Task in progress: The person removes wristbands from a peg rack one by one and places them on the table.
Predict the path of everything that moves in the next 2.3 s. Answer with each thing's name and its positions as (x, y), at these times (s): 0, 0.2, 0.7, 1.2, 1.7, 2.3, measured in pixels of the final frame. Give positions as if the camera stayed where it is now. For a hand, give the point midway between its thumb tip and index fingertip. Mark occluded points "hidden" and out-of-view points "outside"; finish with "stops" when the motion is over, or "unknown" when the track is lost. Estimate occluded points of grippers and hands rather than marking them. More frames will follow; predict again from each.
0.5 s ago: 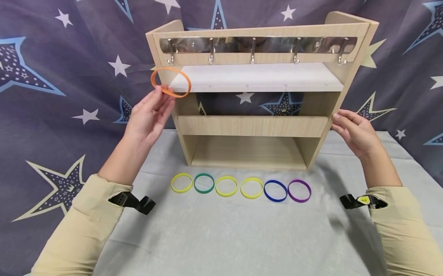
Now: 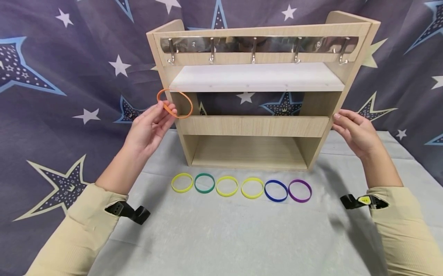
orange wristband: (175, 103) (175, 109) (174, 122) (170, 131) (172, 149) hidden
left hand: (163, 103) (162, 108) (163, 120) (159, 130) (159, 146) unknown

